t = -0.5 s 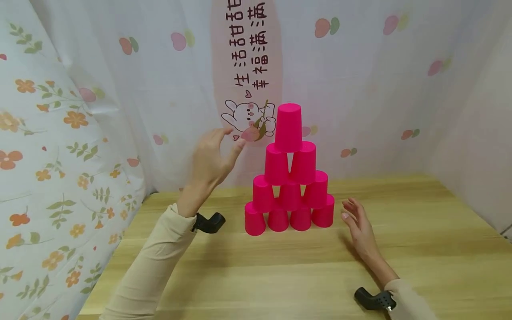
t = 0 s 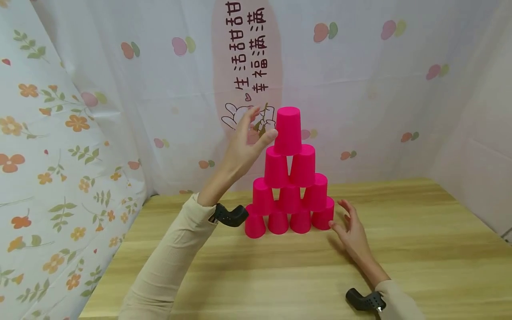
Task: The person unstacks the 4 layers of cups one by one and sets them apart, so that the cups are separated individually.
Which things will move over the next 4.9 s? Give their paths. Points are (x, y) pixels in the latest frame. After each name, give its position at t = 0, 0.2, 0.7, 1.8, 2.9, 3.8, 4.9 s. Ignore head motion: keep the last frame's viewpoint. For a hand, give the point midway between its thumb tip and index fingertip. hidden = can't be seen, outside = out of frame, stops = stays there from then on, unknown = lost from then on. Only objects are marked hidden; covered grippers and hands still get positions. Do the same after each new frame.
pink plastic cup: (288, 131) (288, 131) (289, 130) (280, 119) (196, 152) (184, 181) (190, 207)
left hand: (270, 118) (280, 118) (288, 125) (279, 119) (194, 151) (182, 182) (188, 207)
right hand: (340, 210) (343, 207) (333, 213) (329, 216) stops

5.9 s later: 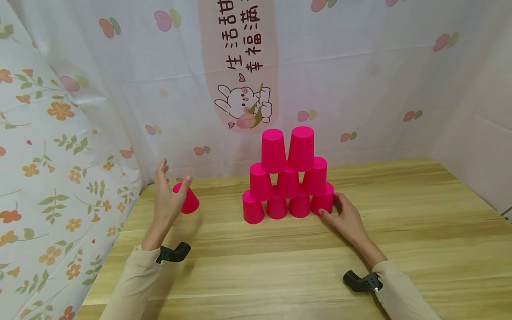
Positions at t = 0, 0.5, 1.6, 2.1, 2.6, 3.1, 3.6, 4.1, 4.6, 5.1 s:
pink plastic cup: (274, 151) (274, 151) (273, 150) (270, 148) (229, 145) (180, 157) (151, 175) (153, 192) (161, 199) (164, 200)
left hand: (180, 168) (236, 146) (274, 144) (271, 142) (227, 138) (175, 150) (146, 169) (149, 189) (158, 196) (161, 198)

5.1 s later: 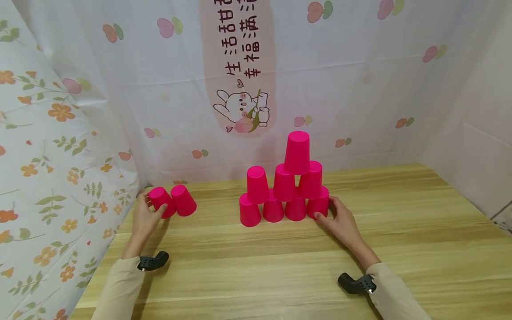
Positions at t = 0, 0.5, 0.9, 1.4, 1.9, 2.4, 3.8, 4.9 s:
pink plastic cup: (297, 152) (297, 152) (297, 152) (297, 152) (297, 152) (297, 152) (252, 132) (198, 155)
left hand: (159, 200) (158, 202) (145, 172) (222, 145) (269, 144) (297, 142) (251, 122) (197, 148)

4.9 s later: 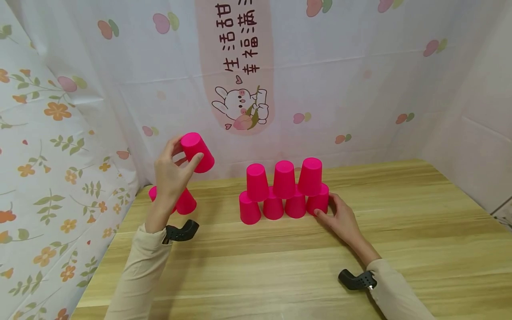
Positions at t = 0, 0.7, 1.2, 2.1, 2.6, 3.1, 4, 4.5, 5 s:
pink plastic cup: (198, 153) (193, 167) (193, 172) (197, 181) (202, 186) (204, 193) stops
left hand: (196, 146) (190, 162) (191, 168) (196, 176) (199, 182) (204, 188) (204, 177) (222, 168) (253, 169)

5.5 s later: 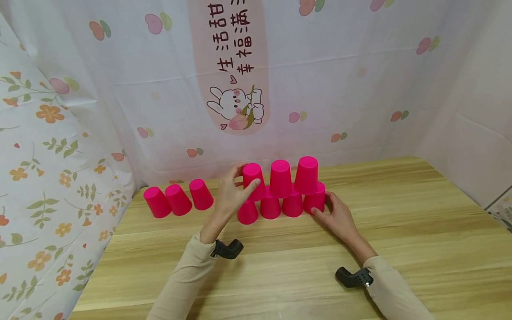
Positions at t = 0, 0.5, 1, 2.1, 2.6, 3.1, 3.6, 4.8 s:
pink plastic cup: (254, 182) (252, 181) (248, 179) (230, 183) (222, 188) (205, 195) (185, 201) (147, 221)
left hand: (256, 173) (255, 172) (250, 170) (230, 174) (222, 179) (206, 187) (184, 194) (143, 213)

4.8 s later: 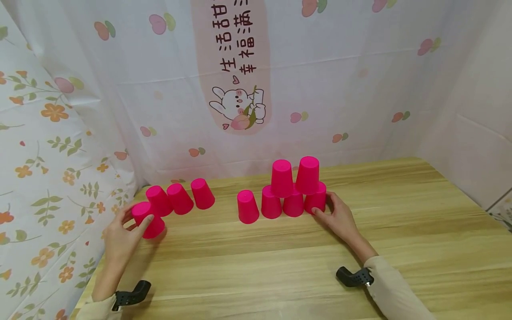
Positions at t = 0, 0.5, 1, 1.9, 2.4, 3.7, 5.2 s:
left hand: (145, 212) (143, 216) (144, 214) (145, 207) (158, 192) (262, 186) (285, 174)

